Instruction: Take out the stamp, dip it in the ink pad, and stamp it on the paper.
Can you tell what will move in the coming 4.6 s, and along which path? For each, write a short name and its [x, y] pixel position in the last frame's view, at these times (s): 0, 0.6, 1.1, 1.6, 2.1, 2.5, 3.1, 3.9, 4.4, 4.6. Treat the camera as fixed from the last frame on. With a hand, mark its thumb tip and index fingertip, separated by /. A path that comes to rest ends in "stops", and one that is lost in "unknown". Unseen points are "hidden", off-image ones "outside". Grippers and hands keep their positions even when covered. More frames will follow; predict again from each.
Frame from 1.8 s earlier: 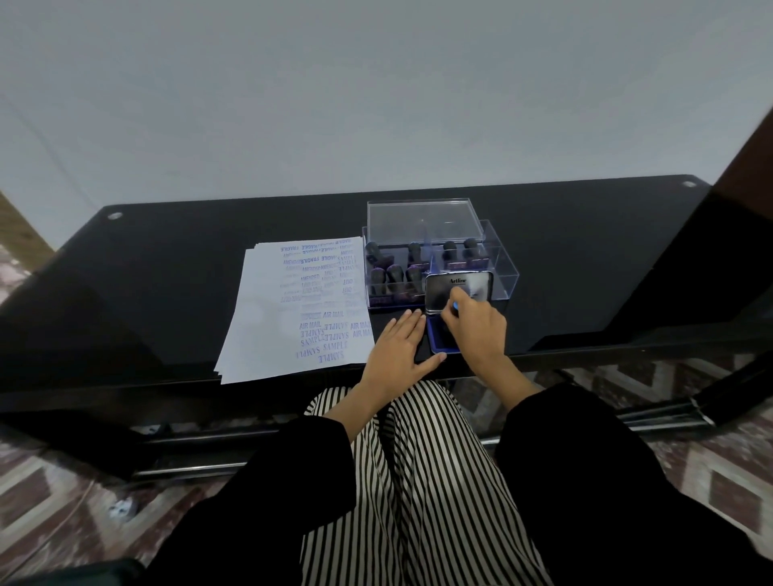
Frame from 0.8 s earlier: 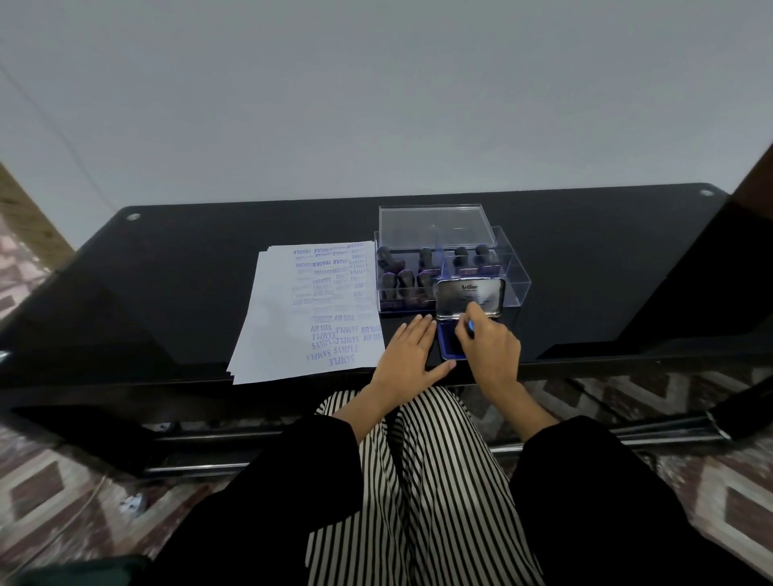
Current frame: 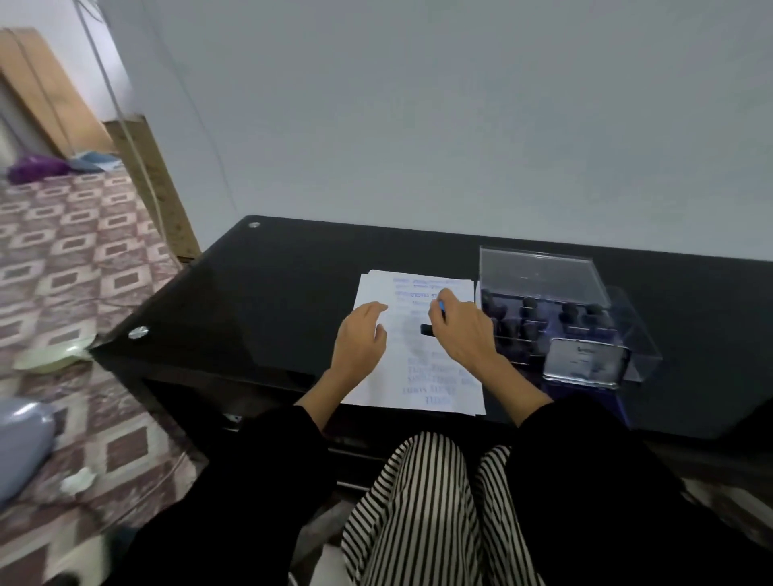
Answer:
black stamp with blue top: [440, 320] [397, 332] [395, 333] [395, 333] [395, 333] [396, 333] [397, 333] [470, 332] [581, 362] [587, 375]
left hand: [378, 323]/[383, 302] [372, 340]/[367, 318] [373, 341]/[368, 317] [373, 341]/[368, 317] [373, 341]/[368, 318] [373, 341]/[368, 317] [373, 340]/[368, 318] [426, 344]/[430, 329] [536, 401]/[520, 365] [580, 427]/[532, 368]
right hand: [437, 298]/[442, 311] [386, 313]/[395, 318] [387, 319]/[394, 322] [387, 319]/[392, 320] [387, 316]/[392, 318] [387, 315]/[392, 318] [387, 317]/[394, 320] [467, 311]/[472, 328] [575, 345]/[583, 366] [574, 360]/[583, 377]

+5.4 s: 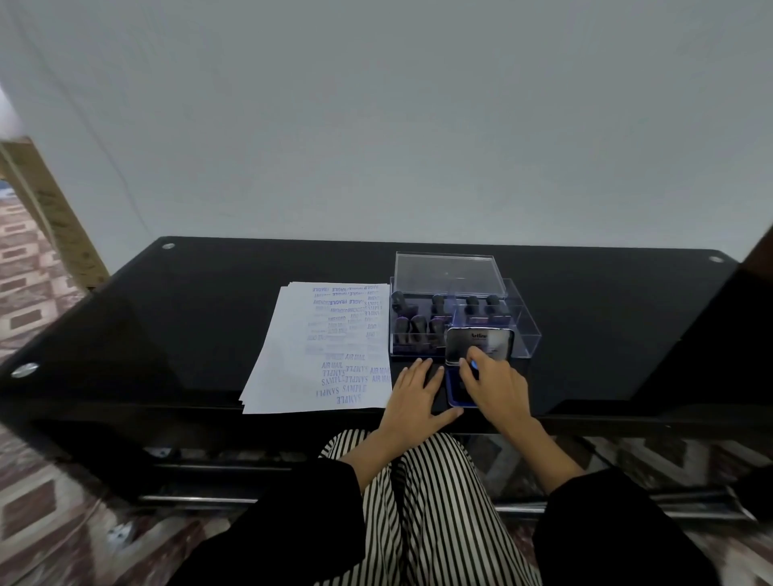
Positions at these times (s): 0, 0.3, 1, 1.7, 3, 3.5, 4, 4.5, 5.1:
black stamp with blue top: [472, 370] [473, 371] [474, 373] [474, 371] [474, 366] [479, 392] [473, 368] [458, 346] [332, 337]
left hand: [464, 407]/[441, 363] [463, 406]/[441, 362] [463, 405]/[442, 363] [462, 405]/[441, 363] [462, 405]/[442, 361] [458, 402]/[441, 361] [463, 407]/[443, 362] [430, 378]/[423, 345] [278, 342]/[278, 321]
right hand: [463, 357]/[474, 369] [464, 356]/[473, 370] [464, 373]/[473, 378] [466, 371]/[475, 378] [466, 361]/[472, 368] [468, 386]/[475, 394] [464, 370]/[472, 375] [456, 332]/[463, 348] [319, 315]/[334, 332]

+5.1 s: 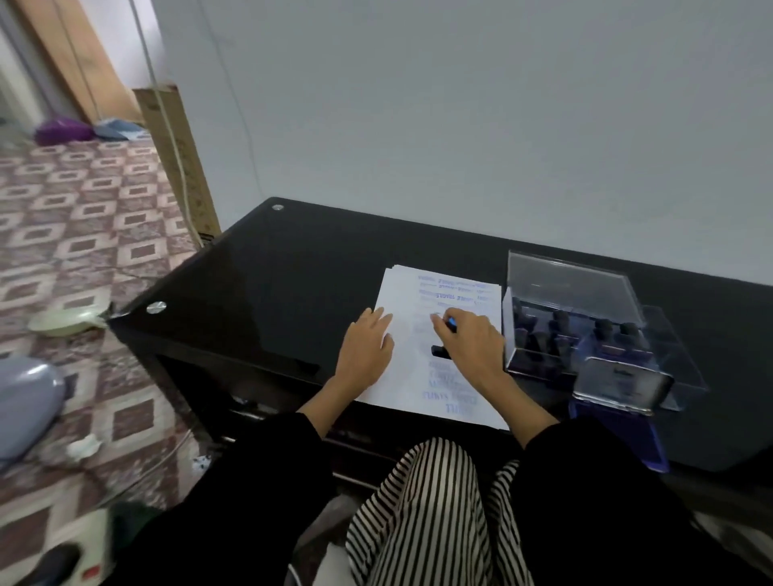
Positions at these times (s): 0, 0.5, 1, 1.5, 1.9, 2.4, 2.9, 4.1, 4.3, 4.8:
black stamp with blue top: [448, 338] [423, 338] [421, 341] [419, 347] [419, 346] [419, 346] [445, 336] [568, 287] [561, 294] [548, 311]
left hand: [386, 330]/[387, 307] [392, 342]/[391, 317] [393, 342]/[390, 318] [393, 342]/[390, 317] [394, 342]/[391, 316] [393, 342]/[390, 317] [394, 343]/[391, 317] [486, 300]/[478, 283] [519, 291]/[514, 276] [516, 296]/[520, 276]
right hand: [438, 311]/[451, 333] [406, 313]/[425, 334] [406, 318]/[422, 338] [417, 327]/[422, 340] [412, 342]/[418, 347] [413, 337]/[417, 344] [448, 310]/[453, 331] [567, 260]/[576, 272] [552, 269]/[563, 282] [533, 291]/[552, 292]

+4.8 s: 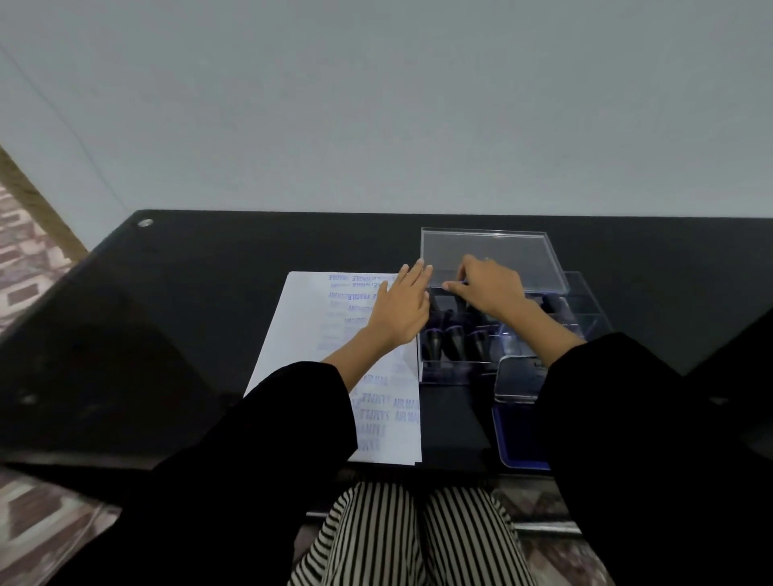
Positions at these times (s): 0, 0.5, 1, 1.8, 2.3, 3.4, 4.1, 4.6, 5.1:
black stamp with blue top: [435, 304] [435, 304] [432, 295] [530, 328] [570, 410] [557, 436] [552, 413] [556, 434] [555, 417]
left hand: [424, 290]/[426, 262] [425, 289]/[426, 262] [410, 285]/[412, 266] [433, 377]/[437, 343] [483, 444]/[478, 393] [540, 494]/[488, 394] [537, 489]/[490, 394] [536, 489]/[489, 394] [531, 480]/[489, 395]
right hand: [443, 278]/[466, 274] [429, 286]/[445, 292] [421, 286]/[440, 296] [522, 310]/[537, 311] [550, 397]/[565, 392] [541, 420]/[556, 424] [545, 387]/[546, 398] [542, 423]/[556, 441] [543, 399]/[553, 419]

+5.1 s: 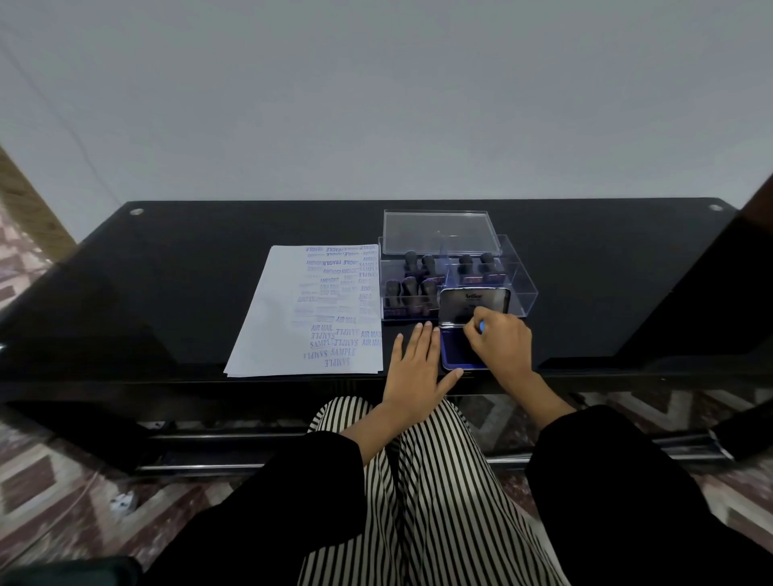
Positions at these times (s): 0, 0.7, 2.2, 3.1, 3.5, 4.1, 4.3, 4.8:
black stamp with blue top: [482, 332] [482, 328] [360, 268] [260, 313] stops
left hand: [460, 369]/[435, 324] [460, 369]/[435, 323] [306, 306]/[323, 297] [266, 323]/[261, 301] stops
right hand: [474, 323]/[481, 335] [474, 315]/[479, 327] [372, 238]/[388, 266] [269, 291]/[297, 307] [271, 292]/[294, 312] [288, 299]/[295, 311] stops

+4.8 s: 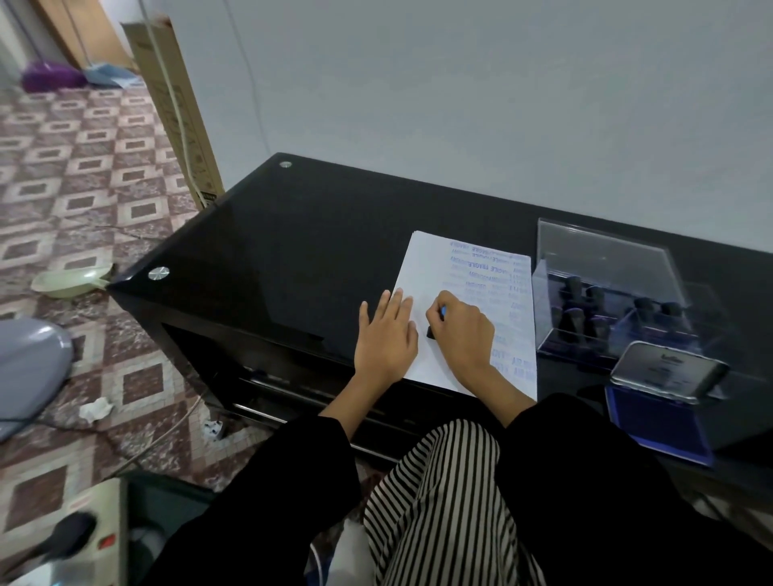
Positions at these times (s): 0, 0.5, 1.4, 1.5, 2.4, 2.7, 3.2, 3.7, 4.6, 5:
black stamp with blue top: [440, 323] [476, 318] [604, 266] [606, 253] [564, 278] [559, 285] [581, 286] stops
black stamp with purple top: [598, 331] [598, 331] [598, 331] [598, 331] [598, 331] [598, 331] [598, 331] [603, 333] [655, 293] [718, 345]
left hand: [409, 317]/[406, 290] [409, 317]/[406, 289] [512, 288]/[509, 264] [535, 281]/[529, 260] [551, 287]/[540, 271] [553, 287]/[542, 270] [579, 289]/[575, 266] [591, 319]/[582, 289] [601, 316]/[600, 281] [631, 361]/[631, 322]
right hand: [440, 300]/[442, 313] [477, 295]/[481, 316] [591, 245]/[605, 253] [593, 237]/[606, 242] [544, 264]/[564, 284] [548, 273]/[551, 280] [616, 276]/[615, 278] [598, 320]/[620, 310] [649, 282]/[668, 278] [710, 330]/[745, 326]

